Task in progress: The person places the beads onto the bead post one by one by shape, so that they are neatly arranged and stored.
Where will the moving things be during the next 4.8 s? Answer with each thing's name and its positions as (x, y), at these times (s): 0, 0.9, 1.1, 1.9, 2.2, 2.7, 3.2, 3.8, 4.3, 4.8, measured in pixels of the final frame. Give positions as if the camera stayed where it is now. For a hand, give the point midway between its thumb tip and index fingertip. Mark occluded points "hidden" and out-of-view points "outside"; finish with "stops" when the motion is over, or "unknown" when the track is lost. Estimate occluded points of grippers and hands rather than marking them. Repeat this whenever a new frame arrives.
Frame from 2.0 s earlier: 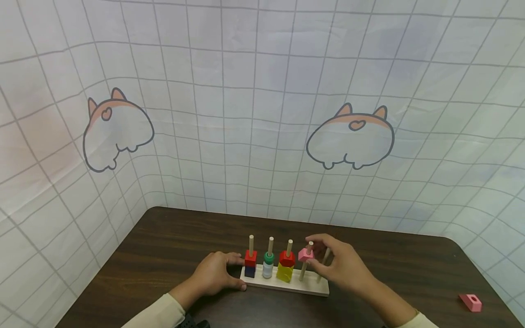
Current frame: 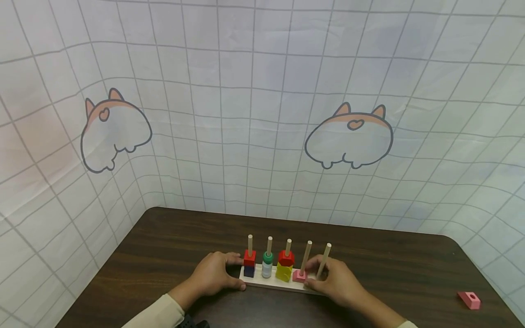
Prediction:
pink trapezoid bead: (469, 300) (469, 300) (469, 300) (469, 300) (469, 300) (466, 295) (454, 290) (410, 284) (380, 278) (359, 265)
right hand: (303, 271) (371, 265) (394, 264) (450, 273) (456, 280) (458, 284) (446, 281) (403, 278) (376, 275) (358, 262)

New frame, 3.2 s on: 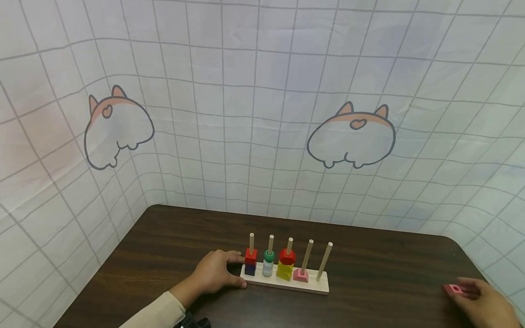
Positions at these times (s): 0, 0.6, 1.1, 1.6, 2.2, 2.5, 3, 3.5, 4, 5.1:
pink trapezoid bead: (455, 291) (411, 285) (381, 277) (361, 265) (348, 247) (345, 242) (339, 238) (325, 239) (315, 240) (309, 247)
right hand: (446, 282) (404, 278) (376, 275) (359, 262) (348, 246) (345, 240) (339, 236) (327, 236) (317, 237) (309, 243)

